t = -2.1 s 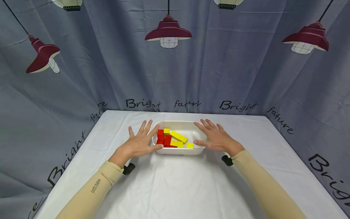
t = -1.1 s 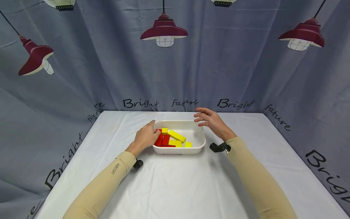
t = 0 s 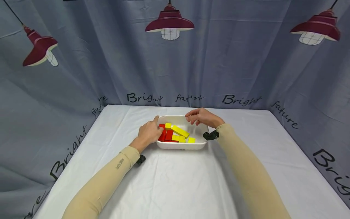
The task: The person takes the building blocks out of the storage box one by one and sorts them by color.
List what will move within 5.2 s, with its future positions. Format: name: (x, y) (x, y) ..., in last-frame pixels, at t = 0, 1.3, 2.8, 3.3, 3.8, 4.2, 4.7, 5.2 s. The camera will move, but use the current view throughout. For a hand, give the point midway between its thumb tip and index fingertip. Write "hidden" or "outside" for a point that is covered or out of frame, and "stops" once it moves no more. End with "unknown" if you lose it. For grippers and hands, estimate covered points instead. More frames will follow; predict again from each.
long yellow block: (180, 131) (180, 131) (180, 131) (181, 131) (182, 130) (182, 128) (184, 125) (192, 122)
right hand: (190, 118) (188, 131) (189, 133) (189, 132) (190, 130) (190, 129) (192, 126) (199, 123)

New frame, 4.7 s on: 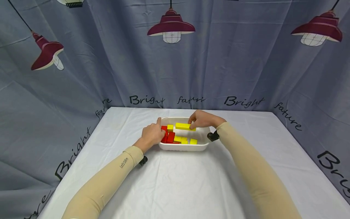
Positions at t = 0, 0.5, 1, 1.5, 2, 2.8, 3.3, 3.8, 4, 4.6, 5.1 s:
long yellow block: (186, 127) (193, 123) (201, 121) (210, 120) (218, 121) (218, 127) stops
right hand: (193, 128) (201, 125) (209, 122) (218, 121) (225, 123) (226, 128) (225, 128) (225, 125) (225, 125) (223, 123) (219, 122)

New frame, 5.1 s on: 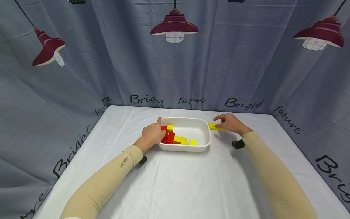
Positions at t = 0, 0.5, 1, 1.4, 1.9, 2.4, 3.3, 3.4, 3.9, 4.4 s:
yellow cube: (194, 142) (194, 142) (194, 142) (194, 142) (194, 142) (194, 142) (193, 142) (193, 142) (190, 139) (188, 135)
right hand: (219, 124) (217, 126) (212, 128) (207, 127) (201, 129) (197, 133) (196, 142) (196, 141) (194, 136) (194, 132)

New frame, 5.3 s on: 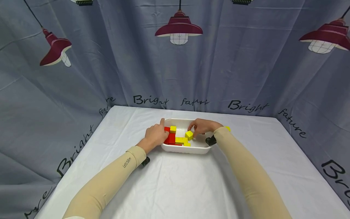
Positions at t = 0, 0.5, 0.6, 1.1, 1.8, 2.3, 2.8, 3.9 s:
yellow cube: (189, 135) (188, 134) (188, 134) (189, 133) (195, 128) (202, 124) (212, 123) (231, 125)
right hand: (195, 135) (194, 134) (194, 134) (195, 133) (201, 129) (208, 125) (218, 123) (237, 125)

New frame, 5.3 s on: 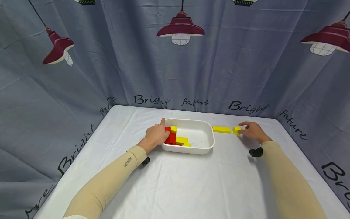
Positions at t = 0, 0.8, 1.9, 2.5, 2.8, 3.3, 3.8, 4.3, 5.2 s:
right hand: (243, 128) (232, 125) (216, 129) (206, 129) (202, 130) (195, 131) (191, 134) (189, 140) (195, 139)

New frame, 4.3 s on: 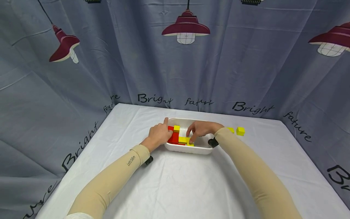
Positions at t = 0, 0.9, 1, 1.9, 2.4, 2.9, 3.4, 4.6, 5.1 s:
yellow cube: (191, 144) (195, 142) (195, 141) (192, 133) (192, 133) (192, 133) (191, 132) (204, 126) (213, 124)
right hand: (192, 140) (199, 139) (199, 138) (197, 132) (196, 133) (196, 134) (196, 133) (209, 127) (218, 125)

